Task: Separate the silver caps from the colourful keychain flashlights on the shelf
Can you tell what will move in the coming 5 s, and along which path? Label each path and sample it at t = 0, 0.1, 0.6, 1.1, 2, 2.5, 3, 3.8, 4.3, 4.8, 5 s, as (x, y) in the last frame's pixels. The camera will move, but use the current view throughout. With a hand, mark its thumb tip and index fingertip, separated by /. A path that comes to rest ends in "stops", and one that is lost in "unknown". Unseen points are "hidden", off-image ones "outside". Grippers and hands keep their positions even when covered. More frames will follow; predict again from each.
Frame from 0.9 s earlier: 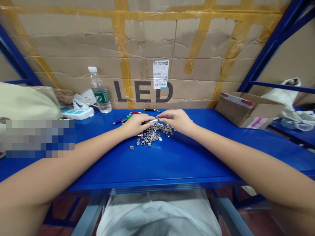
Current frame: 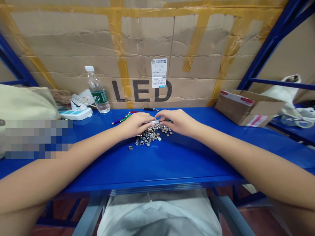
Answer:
silver keychain flashlight: (153, 123) (154, 122) (156, 122) (154, 120) (149, 116) (147, 116) (149, 118) (150, 119) (155, 120) (156, 112) (155, 103)
silver carabiner clip: hidden hidden hidden hidden hidden hidden (159, 123) (160, 118) (160, 116) (162, 110) (161, 104)
left hand: (154, 124)/(157, 124) (155, 125)/(156, 126) (154, 123)/(156, 123) (156, 121)/(158, 120) (151, 117)/(153, 116) (150, 117)/(151, 117) (156, 120)/(149, 125) (156, 121)/(150, 124) (159, 119)/(156, 128) (158, 108)/(158, 117) (158, 104)/(155, 108)
right hand: (162, 122)/(154, 119) (162, 122)/(154, 121) (161, 124)/(158, 120) (160, 119)/(162, 122) (178, 120)/(180, 121) (173, 122)/(174, 124) (161, 125)/(161, 125) (162, 120)/(164, 121) (161, 118)/(164, 119) (163, 113)/(165, 113) (171, 107)/(171, 109)

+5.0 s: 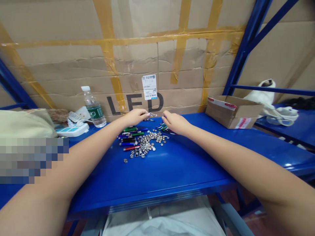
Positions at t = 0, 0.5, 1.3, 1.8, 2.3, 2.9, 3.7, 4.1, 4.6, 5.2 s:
blue keychain flashlight: hidden hidden (141, 128) (140, 128) (143, 128) (148, 128) (146, 128) (144, 127) (147, 129) (148, 130)
left hand: (150, 115)/(148, 119) (148, 115)/(149, 117) (142, 130)/(142, 129) (142, 131)/(141, 127) unknown
right hand: (162, 118)/(163, 119) (166, 120)/(167, 122) (165, 139)/(161, 139) (156, 139)/(155, 139) (155, 135)/(154, 136) (153, 126)/(153, 127) (157, 126)/(154, 126) (156, 143)/(154, 145) (154, 130)/(153, 129) (157, 128)/(156, 129)

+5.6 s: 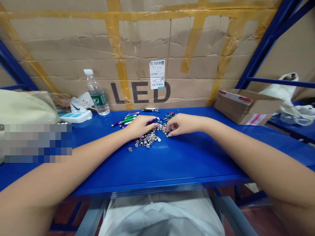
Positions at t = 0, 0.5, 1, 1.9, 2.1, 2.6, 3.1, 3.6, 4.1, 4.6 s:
right hand: (170, 136)/(168, 134) (167, 137)/(165, 136) (167, 131)/(166, 134) (161, 121)/(159, 119) (161, 122)/(159, 120) (163, 126)/(159, 122) (164, 132)/(163, 130) (161, 137)/(159, 136) (162, 131)/(160, 131) (162, 123)/(162, 123)

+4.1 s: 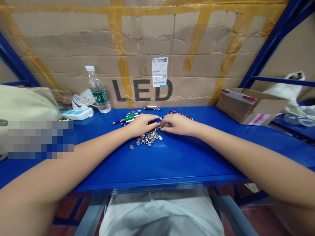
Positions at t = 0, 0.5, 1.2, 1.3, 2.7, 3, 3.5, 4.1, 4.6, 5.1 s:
blue keychain flashlight: (156, 120) (156, 120) (157, 120) (157, 120) (150, 111) (148, 111) (149, 112) (152, 116) stops
left hand: (159, 124)/(162, 123) (160, 124)/(162, 123) (160, 124)/(163, 122) (160, 124)/(162, 123) (155, 114)/(157, 113) (153, 112)/(155, 112) (155, 114)/(156, 113) (156, 118)/(157, 118) (157, 118)/(157, 120) (155, 115)/(156, 117)
right hand: (164, 129)/(161, 129) (163, 121)/(163, 121) (163, 119)/(162, 120) (163, 119)/(162, 120) (160, 123)/(156, 122) (153, 135)/(146, 130) (155, 132)/(149, 134) (163, 115)/(155, 115) (163, 119)/(155, 115) (162, 120)/(152, 113)

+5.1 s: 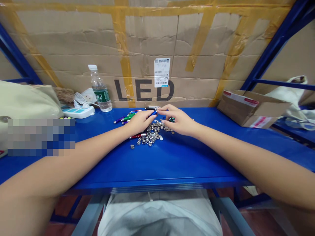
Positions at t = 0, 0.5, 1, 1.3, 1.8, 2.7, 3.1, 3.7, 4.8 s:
blue keychain flashlight: (153, 114) (158, 115) (159, 119) (160, 120) (158, 122) (151, 113) (153, 115) (155, 116) (159, 107)
blue carabiner clip: hidden hidden hidden hidden hidden hidden (173, 119) (164, 120) (166, 109)
left hand: (157, 116)/(158, 117) (161, 118)/(159, 123) (163, 122)/(159, 127) (160, 122)/(157, 124) (162, 125)/(156, 129) (153, 114)/(149, 114) (158, 117)/(155, 118) (162, 118)/(155, 124) (164, 109)/(160, 114)
right hand: (163, 120)/(153, 113) (166, 115)/(160, 114) (167, 118)/(162, 120) (163, 117)/(167, 124) (163, 121)/(169, 126) (177, 120)/(178, 120) (176, 124)/(176, 125) (164, 123)/(168, 121) (171, 111)/(172, 112)

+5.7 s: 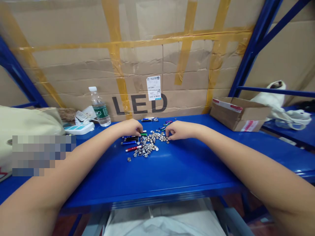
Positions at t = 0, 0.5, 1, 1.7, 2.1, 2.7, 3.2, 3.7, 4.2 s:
green keychain flashlight: (142, 134) (154, 131) (155, 131) (158, 133) stops
left hand: (140, 135)/(142, 135) (152, 134)/(152, 132) (155, 135)/(155, 133) (155, 137)/(157, 135) stops
right hand: (170, 139)/(168, 138) (169, 142)/(167, 140) (169, 137)/(168, 140) (162, 139)/(161, 140) (161, 138)/(162, 138) (161, 138)/(162, 140) (160, 139)/(163, 141) (156, 140)/(159, 142) (158, 141)/(160, 143)

